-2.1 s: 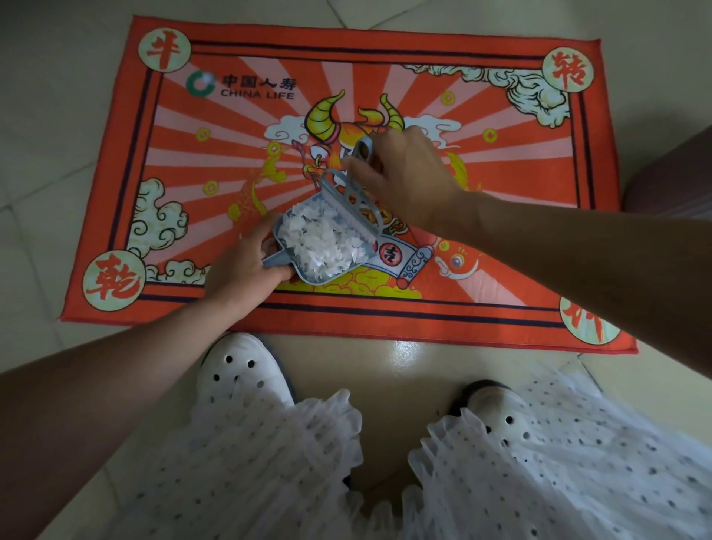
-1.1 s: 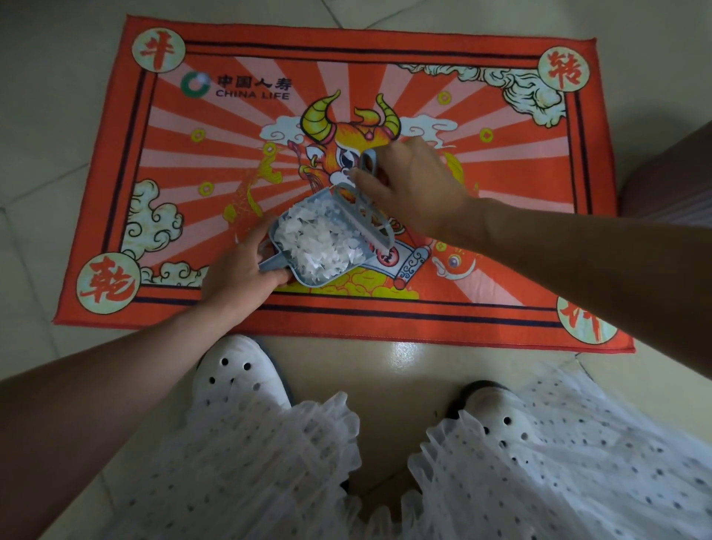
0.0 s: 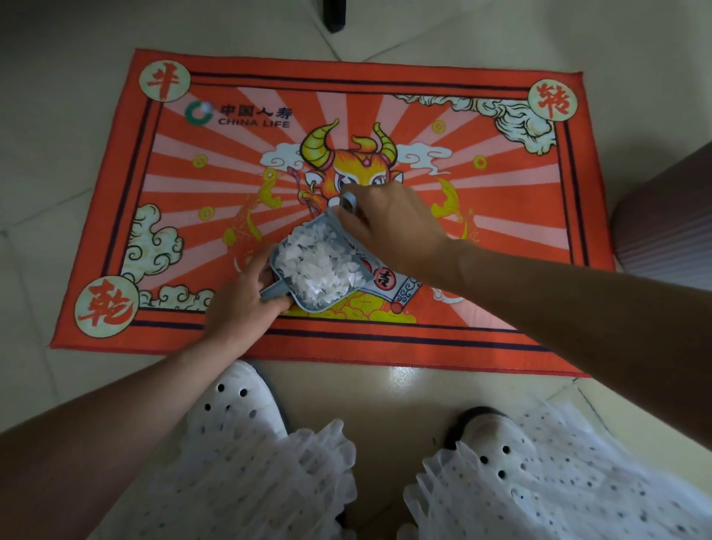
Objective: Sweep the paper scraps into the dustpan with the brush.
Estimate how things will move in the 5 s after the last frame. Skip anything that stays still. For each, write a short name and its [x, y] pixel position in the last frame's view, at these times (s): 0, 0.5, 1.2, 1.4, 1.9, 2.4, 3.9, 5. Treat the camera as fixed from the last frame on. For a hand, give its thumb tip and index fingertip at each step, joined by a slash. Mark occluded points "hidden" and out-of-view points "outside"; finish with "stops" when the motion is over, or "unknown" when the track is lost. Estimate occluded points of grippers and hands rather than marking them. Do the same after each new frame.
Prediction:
small blue dustpan: [318, 263] [319, 265] [321, 266] [321, 266] [320, 262] [323, 260] [344, 233] [512, 67]
small blue hand brush: [350, 226] [341, 225] [369, 216] [380, 198] [383, 174] [363, 216] [369, 202] outside
pile of white paper scraps: [318, 264] [317, 268] [320, 267] [320, 267] [320, 263] [323, 261] [342, 233] [535, 44]
left hand: [293, 302]/[281, 243] [296, 305]/[279, 242] [295, 304]/[279, 246] [297, 302]/[280, 243] [296, 299]/[283, 240] [300, 298]/[281, 238] [330, 264]/[309, 207] [463, 108]/outside
right hand: [339, 204]/[360, 216] [332, 227]/[349, 235] [370, 172]/[388, 192] [382, 152]/[401, 171] [377, 123]/[400, 141] [354, 183]/[384, 198] [354, 163]/[371, 175] outside

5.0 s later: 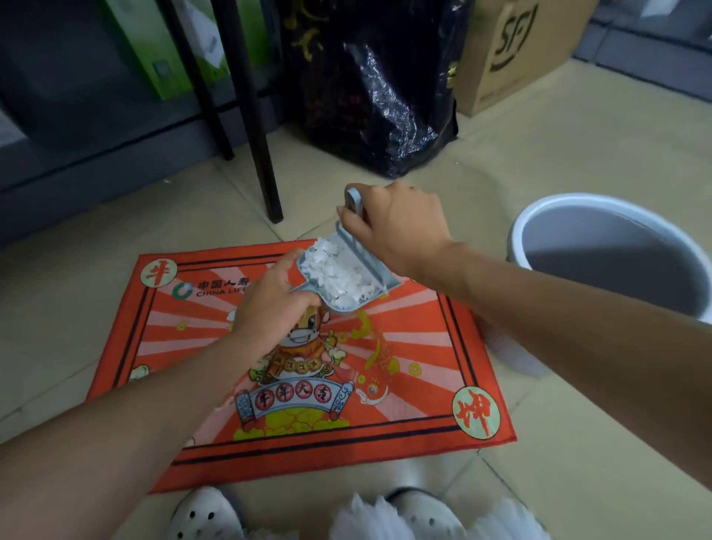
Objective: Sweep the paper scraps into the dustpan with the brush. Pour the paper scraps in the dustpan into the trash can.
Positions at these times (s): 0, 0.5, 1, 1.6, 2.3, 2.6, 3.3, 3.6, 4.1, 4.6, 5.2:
small blue dustpan: [343, 273] [484, 213] outside outside [656, 260] [663, 259] [672, 250] [669, 248] [695, 253] [704, 257] [684, 249]
small blue hand brush: [365, 252] [566, 158] outside outside outside outside outside outside outside outside outside
pile of white paper scraps: [337, 274] [413, 232] [512, 210] [553, 267] [526, 258] [533, 258] [543, 276] [565, 305] stops
left hand: [320, 297]/[303, 245] [407, 251]/[393, 180] [555, 231]/[530, 154] [612, 290]/[587, 236] [541, 274]/[546, 231] [540, 266]/[554, 222] [546, 255]/[574, 205] [556, 253]/[588, 199] [565, 252]/[610, 193] [558, 236]/[636, 184] [553, 241]/[602, 187]
right hand: [343, 201]/[360, 210] [482, 101]/[500, 122] outside outside outside [692, 222]/[668, 244] outside [698, 251]/[677, 244] [700, 264]/[685, 257] [695, 275]/[675, 270] outside

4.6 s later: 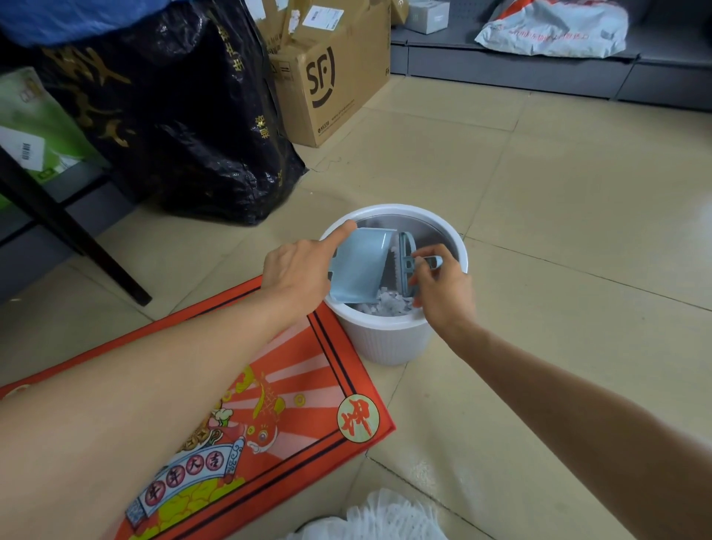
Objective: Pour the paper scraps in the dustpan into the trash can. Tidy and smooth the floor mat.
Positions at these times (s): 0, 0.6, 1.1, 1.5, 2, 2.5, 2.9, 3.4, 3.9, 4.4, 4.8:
small blue dustpan: [359, 265] [354, 261] [358, 261] [364, 258] [432, 279] [506, 393] [486, 403] [466, 414] [468, 414] [460, 436] [460, 436]
small blue hand brush: [407, 263] [406, 247] [368, 261] [367, 261] [436, 278] [520, 395] [491, 404] [465, 408] [461, 408] [451, 426] [451, 426]
left hand: [314, 263]/[351, 208] [316, 267]/[336, 214] [334, 284]/[337, 234] [355, 289]/[347, 240] [414, 315]/[400, 271] [477, 423]/[466, 367] [454, 434]/[444, 387] [420, 442]/[424, 422] [416, 453]/[423, 427] [332, 394]/[349, 388] [158, 378]/[183, 376]
right hand: [424, 259]/[413, 258] [463, 227]/[435, 261] [370, 279]/[371, 260] [351, 312]/[357, 281] [413, 328]/[408, 303] [494, 450]/[491, 430] [474, 444]/[464, 417] [455, 436]/[439, 410] [443, 433]/[433, 412] [342, 383]/[352, 383] [201, 375]/[215, 370]

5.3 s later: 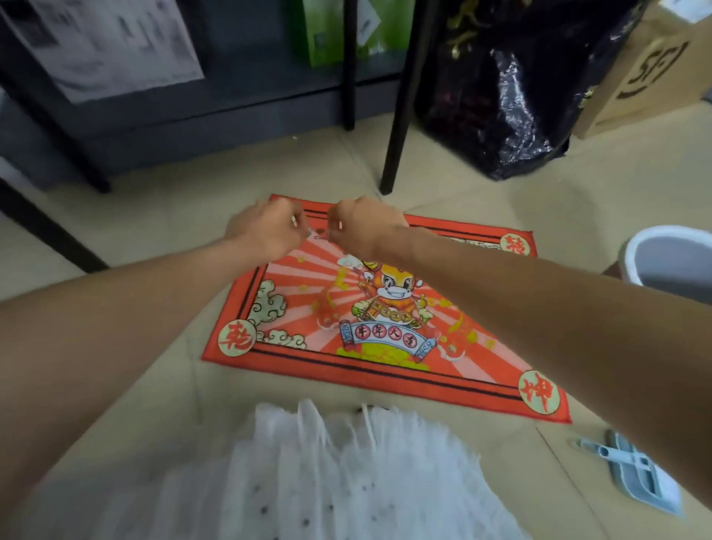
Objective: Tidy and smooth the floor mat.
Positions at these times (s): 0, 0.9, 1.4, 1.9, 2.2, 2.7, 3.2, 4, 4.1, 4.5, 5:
red floor mat with cartoon ox: [389, 298] [389, 298] [389, 298] [383, 285] [377, 288] [338, 301] [310, 314] [290, 323] [290, 324] [288, 326] [297, 324]
left hand: [301, 228]/[306, 233] [259, 248]/[260, 250] [256, 272]/[252, 253] [250, 268]/[248, 247] [242, 274]/[239, 257] [189, 318]/[184, 294] [153, 352]/[146, 324] [132, 375]/[118, 355] [129, 373]/[119, 352] [128, 375]/[113, 352] [184, 339]/[168, 318]
right hand: [331, 220]/[333, 216] [289, 232]/[291, 233] [289, 261]/[283, 248] [269, 268]/[262, 248] [262, 278]/[253, 256] [211, 313]/[203, 286] [182, 341]/[166, 313] [159, 362]/[141, 336] [164, 358]/[145, 332] [168, 359]/[144, 335] [210, 313]/[199, 292]

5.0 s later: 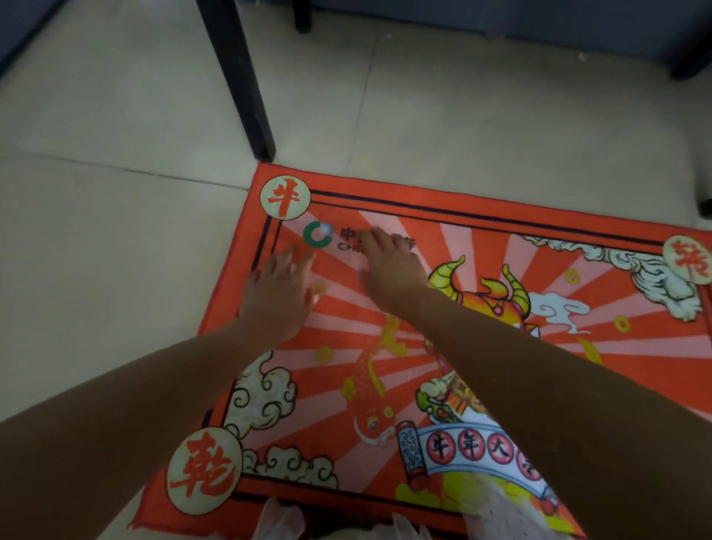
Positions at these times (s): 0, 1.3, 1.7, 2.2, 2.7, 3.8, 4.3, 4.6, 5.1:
red floor mat with cartoon ox: [481, 362] [483, 367] [482, 365] [488, 355] [493, 365] [477, 328] stops
left hand: [317, 286]/[310, 244] [462, 223]/[476, 205] [460, 215]/[473, 194] [458, 210]/[471, 189] [443, 226]/[450, 188] [304, 202]/[291, 179] [293, 197]/[281, 176] [289, 217]/[278, 187] [280, 257]/[269, 224]
right hand: [365, 267]/[363, 228] [535, 208]/[533, 194] [536, 206]/[528, 195] [536, 200]/[526, 188] [529, 200]/[532, 183] [309, 210]/[300, 170] [297, 195]/[293, 165] [300, 205]/[293, 163] [279, 231]/[280, 193]

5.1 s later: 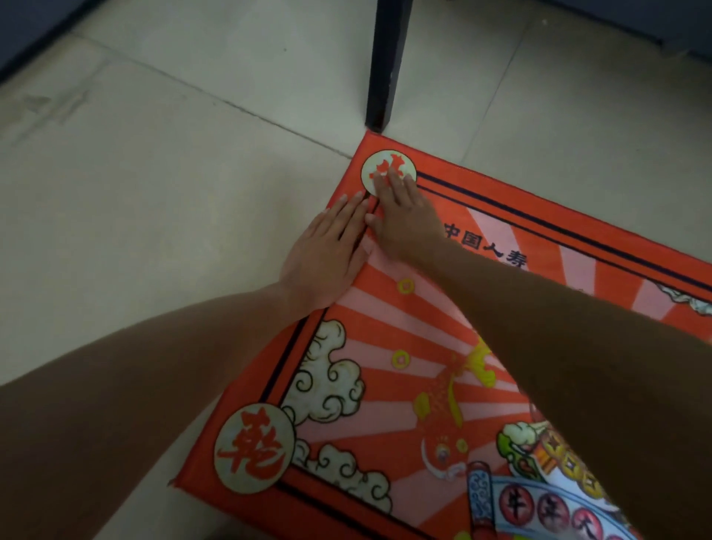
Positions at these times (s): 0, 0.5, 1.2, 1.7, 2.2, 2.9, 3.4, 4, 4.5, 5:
left hand: [367, 241]/[363, 202] [337, 295]/[338, 251] [330, 323]/[338, 284] [313, 360]/[316, 309] [287, 410]/[295, 357] [281, 445]/[291, 386] [288, 420]/[278, 359] [315, 340]/[292, 287] [313, 333]/[298, 282] [346, 252]/[334, 212]
right hand: [370, 211]/[381, 170] [376, 224]/[369, 171] [343, 251]/[356, 209] [328, 269]/[354, 217] [288, 300]/[327, 230] [281, 310]/[325, 230] [302, 285]/[320, 227] [319, 275]/[322, 227] [328, 266]/[336, 217] [370, 213]/[374, 171]

